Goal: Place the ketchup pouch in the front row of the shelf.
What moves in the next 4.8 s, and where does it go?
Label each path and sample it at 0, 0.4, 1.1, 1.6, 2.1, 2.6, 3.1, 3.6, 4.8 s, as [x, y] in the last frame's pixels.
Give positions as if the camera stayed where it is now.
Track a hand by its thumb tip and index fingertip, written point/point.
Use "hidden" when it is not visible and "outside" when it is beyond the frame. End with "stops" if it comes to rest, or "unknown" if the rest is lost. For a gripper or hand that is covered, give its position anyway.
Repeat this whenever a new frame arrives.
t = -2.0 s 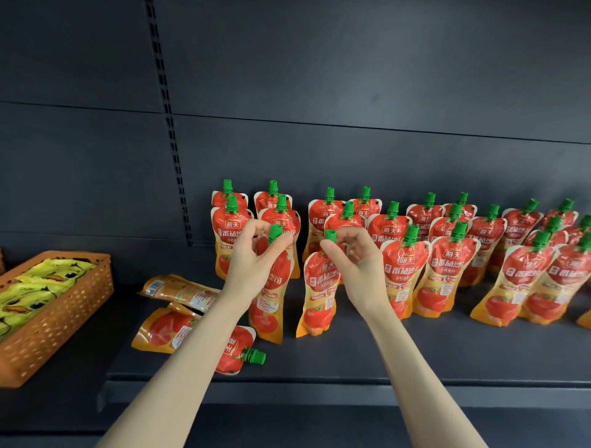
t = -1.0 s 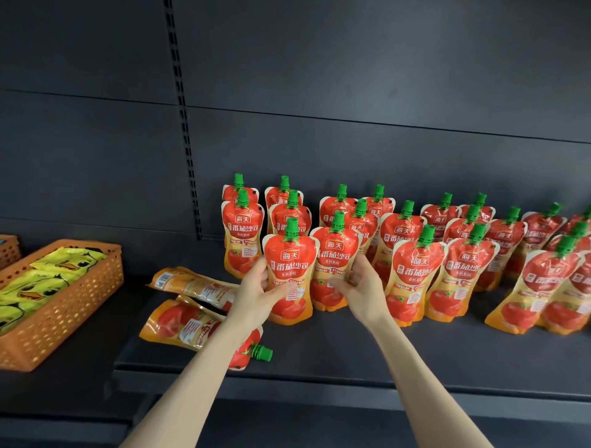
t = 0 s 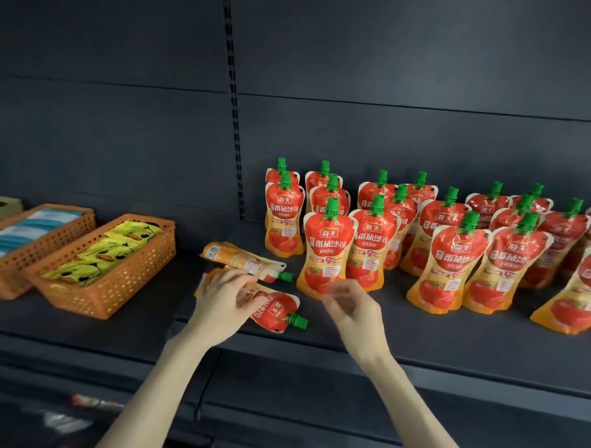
red ketchup pouch with green cap: [254, 303] [247, 302] [237, 299] [229, 308] [327, 330] [439, 305] [427, 294] [425, 293] [453, 289]
red ketchup pouch with green cap: [245, 261] [245, 261] [236, 269] [224, 267] [252, 286] [373, 294] [367, 286] [363, 293] [385, 276]
left hand: [264, 292]/[258, 275] [247, 292]/[245, 272] [258, 278]/[255, 264] [253, 284]/[235, 269] [271, 269]/[275, 255] [386, 273]/[371, 254] [384, 298]/[362, 269] [390, 319]/[363, 275] [393, 305]/[372, 278]
right hand: [324, 295]/[326, 286] [265, 307]/[285, 290] [260, 310]/[283, 285] [254, 316]/[277, 290] [339, 294]/[346, 284] [439, 274]/[442, 263] [414, 307]/[424, 283] [414, 313]/[419, 294] [443, 314]/[456, 300]

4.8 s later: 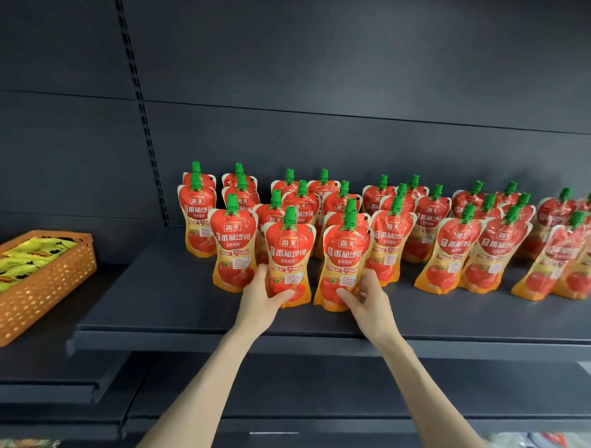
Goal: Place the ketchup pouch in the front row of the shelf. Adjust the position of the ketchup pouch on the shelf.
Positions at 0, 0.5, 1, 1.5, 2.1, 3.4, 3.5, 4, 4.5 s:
red ketchup pouch with green cap: [243, 199] [243, 199] [243, 199] [243, 199] [243, 199] [243, 199] [243, 199] [243, 199] [234, 208]
left hand: [295, 286]/[279, 264] [296, 289]/[276, 263] [288, 285]/[284, 274] [215, 178]/[217, 175] [202, 160]/[207, 156] [209, 165]/[213, 170] [208, 165]/[213, 169] [199, 154]/[205, 152] [201, 185]/[208, 182]
right hand: [337, 288]/[348, 275] [338, 292]/[349, 280] [354, 277]/[353, 269] [275, 177]/[271, 179] [231, 157]/[237, 152] [239, 170]/[236, 172] [238, 170]/[236, 171] [237, 159]/[239, 156] [235, 188]/[236, 189]

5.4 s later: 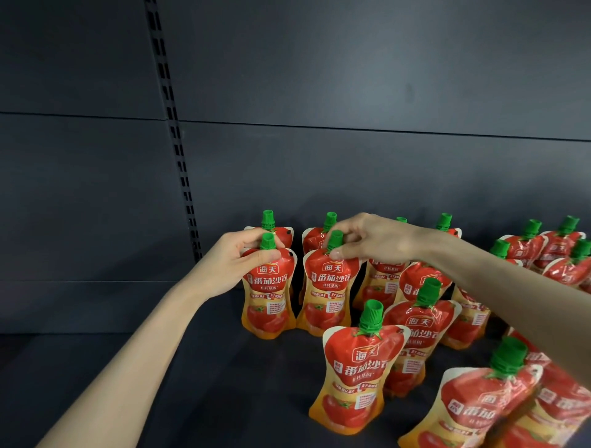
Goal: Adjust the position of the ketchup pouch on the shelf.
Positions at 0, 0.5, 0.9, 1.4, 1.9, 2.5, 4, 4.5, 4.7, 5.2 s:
red ketchup pouch with green cap: [356, 374] [356, 374] [356, 374] [358, 373] [270, 352] [259, 337] [264, 316] [264, 316] [264, 317] [264, 308]
red ketchup pouch with green cap: [417, 337] [417, 337] [417, 337] [419, 344] [344, 339] [318, 337] [336, 314] [335, 313] [336, 315] [335, 301]
red ketchup pouch with green cap: [268, 289] [267, 288] [267, 290] [267, 263] stops
red ketchup pouch with green cap: [328, 286] [328, 286] [329, 288] [329, 258] stops
left hand: [277, 251]/[284, 245] [277, 251]/[286, 243] [287, 247]/[284, 222] [405, 334]/[396, 302] [285, 304]/[297, 284] [266, 382]/[246, 350] [270, 355]/[249, 328] [271, 354]/[245, 327] [267, 360]/[231, 328] outside/[316, 424]
right hand: [329, 251]/[323, 250] [329, 252]/[321, 249] [336, 252]/[329, 233] [429, 307]/[412, 283] [337, 283]/[336, 277] [295, 361]/[320, 329] [329, 351]/[348, 324] [328, 351]/[348, 323] [328, 357]/[356, 323] outside/[394, 429]

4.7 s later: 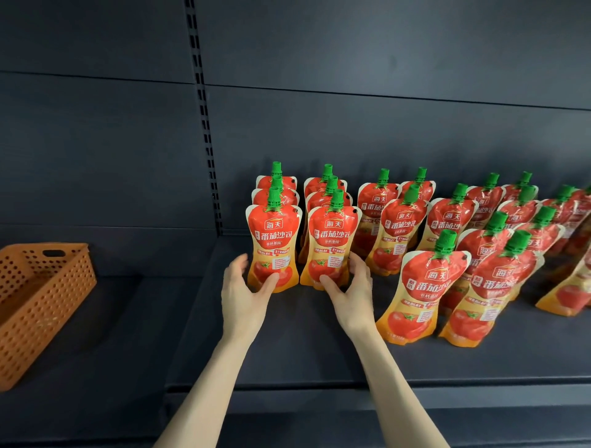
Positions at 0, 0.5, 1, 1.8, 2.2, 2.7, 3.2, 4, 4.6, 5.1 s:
red ketchup pouch with green cap: [273, 244] [273, 227] stops
red ketchup pouch with green cap: [330, 244] [328, 224] stops
red ketchup pouch with green cap: [489, 295] [489, 295] [489, 295] [349, 274] [334, 263] [335, 260] [333, 260] [333, 261] [326, 210] [326, 210]
red ketchup pouch with green cap: [423, 293] [423, 293] [423, 293] [300, 283] [274, 268] [274, 265] [275, 264] [274, 264] [274, 215] [274, 215]
red ketchup pouch with green cap: [477, 250] [477, 250] [477, 250] [477, 250] [477, 250] [477, 250] [477, 250] [477, 250] [477, 250] [486, 272]
red ketchup pouch with green cap: [537, 237] [537, 237] [537, 237] [537, 237] [537, 237] [537, 237] [537, 237] [537, 237] [537, 237] [522, 263]
left hand: [276, 273]/[247, 253] [313, 306]/[313, 290] [450, 317]/[397, 286] [305, 306]/[294, 290] [282, 301]/[267, 277] [280, 297]/[264, 274] [280, 297]/[263, 274] [281, 298]/[260, 271] [377, 305]/[374, 299] [518, 233]/[496, 221]
right hand: [323, 274]/[346, 252] [366, 309]/[366, 292] [512, 318]/[527, 292] [348, 291]/[351, 284] [327, 296]/[338, 278] [328, 294]/[337, 275] [328, 294]/[338, 276] [328, 296]/[338, 275] [465, 292]/[460, 287] [551, 227]/[553, 204]

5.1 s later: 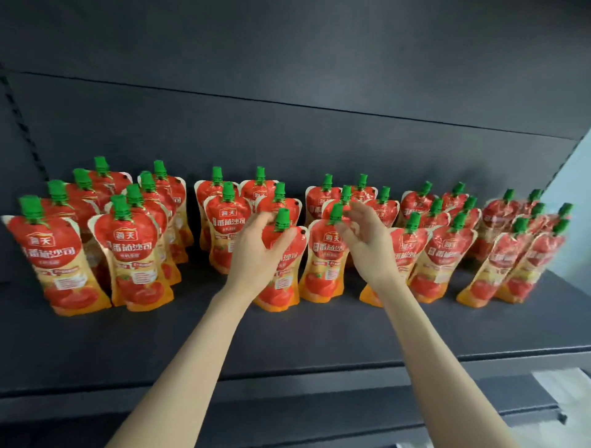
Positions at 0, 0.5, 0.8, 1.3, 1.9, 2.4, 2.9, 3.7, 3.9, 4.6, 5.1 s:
red ketchup pouch with green cap: [281, 265] [266, 284] [254, 281] [61, 301] [56, 287] [47, 285] [42, 287] [34, 289] stops
red ketchup pouch with green cap: [326, 257] [322, 274] [308, 273] [149, 294] [132, 282] [134, 281] [133, 282] [119, 285] [114, 280] stops
red ketchup pouch with green cap: [211, 196] [211, 196] [211, 196] [211, 196] [211, 196] [211, 196] [211, 196] [211, 196] [211, 196] [218, 193] [223, 191]
left hand: [295, 227]/[286, 216] [281, 264]/[257, 240] [265, 297]/[257, 278] [62, 316]/[58, 296] [50, 330]/[42, 303] [47, 326]/[37, 302] [49, 329]/[33, 302] [39, 332]/[19, 303] [12, 356]/[7, 349] [225, 166]/[215, 158] [229, 165]/[217, 159]
right hand: [336, 222]/[347, 201] [320, 261]/[327, 248] [300, 287]/[304, 273] [129, 313]/[140, 297] [108, 318]/[134, 292] [122, 321]/[139, 296] [119, 322]/[147, 297] [111, 322]/[144, 294] [143, 329]/[159, 309] [271, 168]/[267, 164] [257, 171]/[257, 166]

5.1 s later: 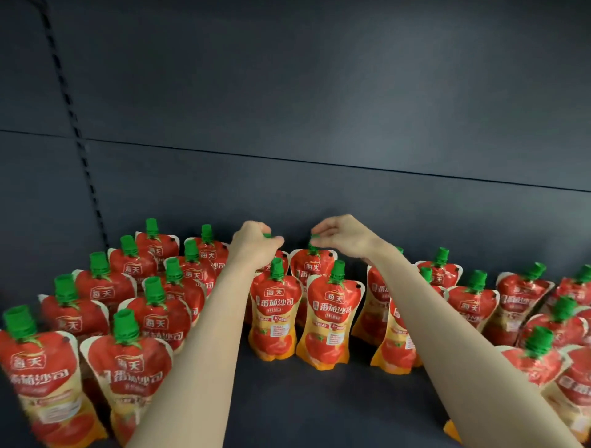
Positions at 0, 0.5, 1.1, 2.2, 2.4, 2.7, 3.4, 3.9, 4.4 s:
red ketchup pouch with green cap: [270, 261] [282, 260] [282, 260] [278, 255] stops
red ketchup pouch with green cap: [312, 266] [327, 265] [325, 265] [327, 259] stops
red ketchup pouch with green cap: [274, 313] [274, 313] [274, 313] [272, 305] [267, 299] stops
red ketchup pouch with green cap: [329, 319] [329, 319] [329, 319] [328, 314] [325, 304] stops
left hand: [280, 234]/[267, 224] [286, 233]/[285, 222] [287, 234]/[287, 224] [286, 331]/[253, 310] [280, 324]/[248, 304] [282, 328]/[250, 309] [281, 327]/[250, 306] [281, 327]/[250, 306] [283, 332]/[245, 309]
right hand: [311, 242]/[310, 234] [325, 245]/[323, 243] [324, 244]/[322, 242] [322, 340]/[336, 326] [320, 332]/[332, 317] [319, 336]/[333, 314] [317, 335]/[335, 312] [318, 336]/[337, 313] [316, 340]/[341, 313]

